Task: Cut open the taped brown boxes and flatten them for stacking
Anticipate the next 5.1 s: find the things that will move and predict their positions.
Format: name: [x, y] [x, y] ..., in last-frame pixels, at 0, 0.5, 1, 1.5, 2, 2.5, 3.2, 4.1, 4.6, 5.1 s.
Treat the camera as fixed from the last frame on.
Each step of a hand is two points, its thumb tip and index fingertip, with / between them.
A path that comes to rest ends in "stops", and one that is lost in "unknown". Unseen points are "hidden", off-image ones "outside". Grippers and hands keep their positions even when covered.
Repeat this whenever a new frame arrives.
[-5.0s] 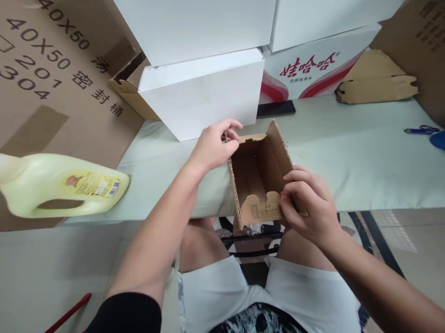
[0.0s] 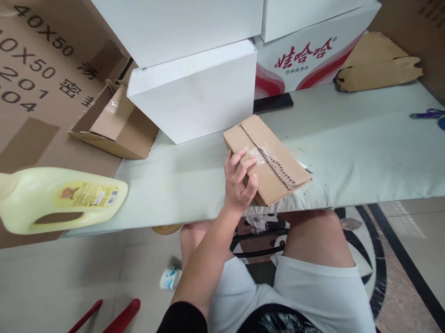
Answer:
brown cardboard box with serrated seam: [268, 160] [266, 159] [266, 159] [265, 159] [263, 159] [255, 159] [257, 158] [261, 155] [255, 164] [239, 167]
white utility knife: [305, 167] [305, 167] [305, 167] [314, 155] [326, 141] [289, 157] [303, 165] [299, 155] [321, 160] [305, 162]
left hand: [253, 175]/[257, 163] [251, 174]/[255, 161] [251, 173]/[255, 161] [251, 174]/[255, 162] [251, 174]/[255, 160] [250, 178]/[256, 161] [249, 178]/[255, 162] [262, 161]/[262, 159] [257, 168]/[261, 164] [234, 172]/[235, 167]

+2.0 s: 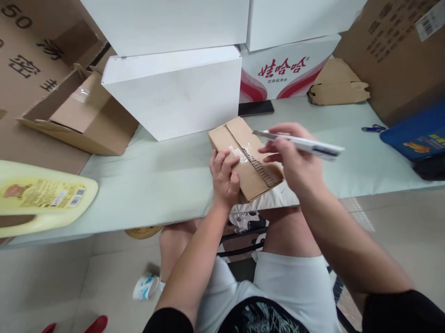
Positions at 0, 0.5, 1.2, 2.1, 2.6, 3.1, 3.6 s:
brown cardboard box with serrated seam: [246, 158] [239, 159] [241, 158] [245, 155] [239, 163] [224, 165] [211, 169]
white utility knife: [299, 143] [269, 157] [281, 164] [278, 155] [296, 161] [284, 164] hidden
left hand: [235, 172]/[239, 160] [234, 176]/[240, 160] [233, 176]/[239, 161] [246, 160]/[246, 159] [240, 167]/[245, 163] [218, 169]/[219, 165] [191, 172]/[195, 174]
right hand: [274, 139]/[271, 135] [253, 155]/[247, 151] [261, 162]/[259, 166] [269, 145]/[268, 137] [280, 148]/[281, 141] [287, 175]/[287, 161] [256, 174]/[253, 163]

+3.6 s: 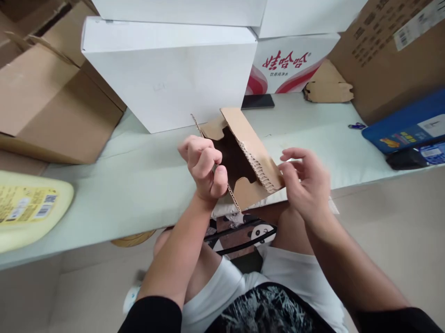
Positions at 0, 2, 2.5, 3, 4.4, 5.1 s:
brown cardboard box with serrated seam: [240, 162] [268, 160] [273, 170] [238, 135] [235, 160] [237, 159]
left hand: [220, 165]/[218, 169] [235, 155]/[224, 130] [239, 158]/[237, 137] [201, 138]/[200, 116] [206, 142]/[206, 137] [193, 128]/[199, 127]

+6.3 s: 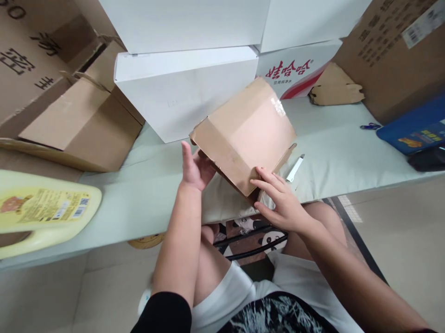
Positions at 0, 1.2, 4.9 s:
brown cardboard box with serrated seam: [245, 139] [258, 193] hidden
left hand: [185, 139]/[214, 146] [229, 167]/[231, 148] unknown
right hand: [256, 201]/[247, 184] [291, 174]/[292, 163] unknown

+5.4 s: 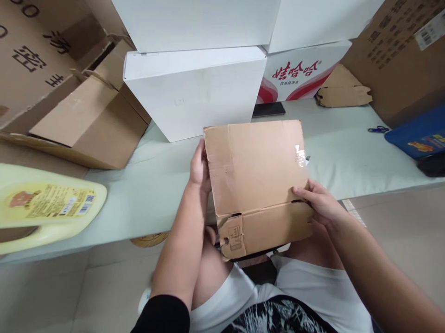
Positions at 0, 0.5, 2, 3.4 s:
brown cardboard box with serrated seam: [259, 188] [282, 148] [346, 81] [346, 81]
brown cardboard box with straight taped seam: [82, 122] [82, 122] [82, 122] [172, 168]
left hand: [207, 134]/[223, 148] [242, 161]/[235, 143] [259, 155]/[240, 167] unknown
right hand: [290, 186]/[288, 180] [307, 183]/[300, 180] [311, 132]/[312, 130] [160, 209]/[179, 209]

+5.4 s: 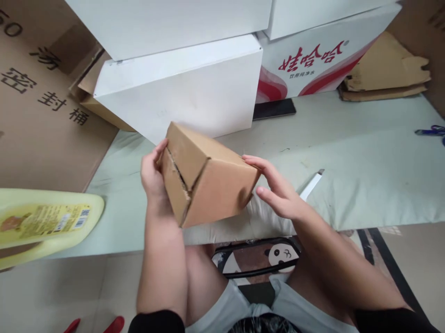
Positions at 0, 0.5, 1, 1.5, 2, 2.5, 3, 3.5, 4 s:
white utility knife: [311, 186] [311, 186] [311, 186] [311, 186] [311, 186] [311, 186] [288, 180] [292, 178] [292, 172]
brown cardboard box with straight taped seam: [207, 176] [251, 160] [257, 172] stops
right hand: [252, 192]/[243, 164] [282, 185]/[291, 130] [276, 166]/[264, 154] [283, 159]/[280, 165] [286, 168]/[287, 167] [284, 173]/[287, 171] [284, 168]/[287, 160] [300, 179]/[284, 170] [297, 176]/[292, 176]

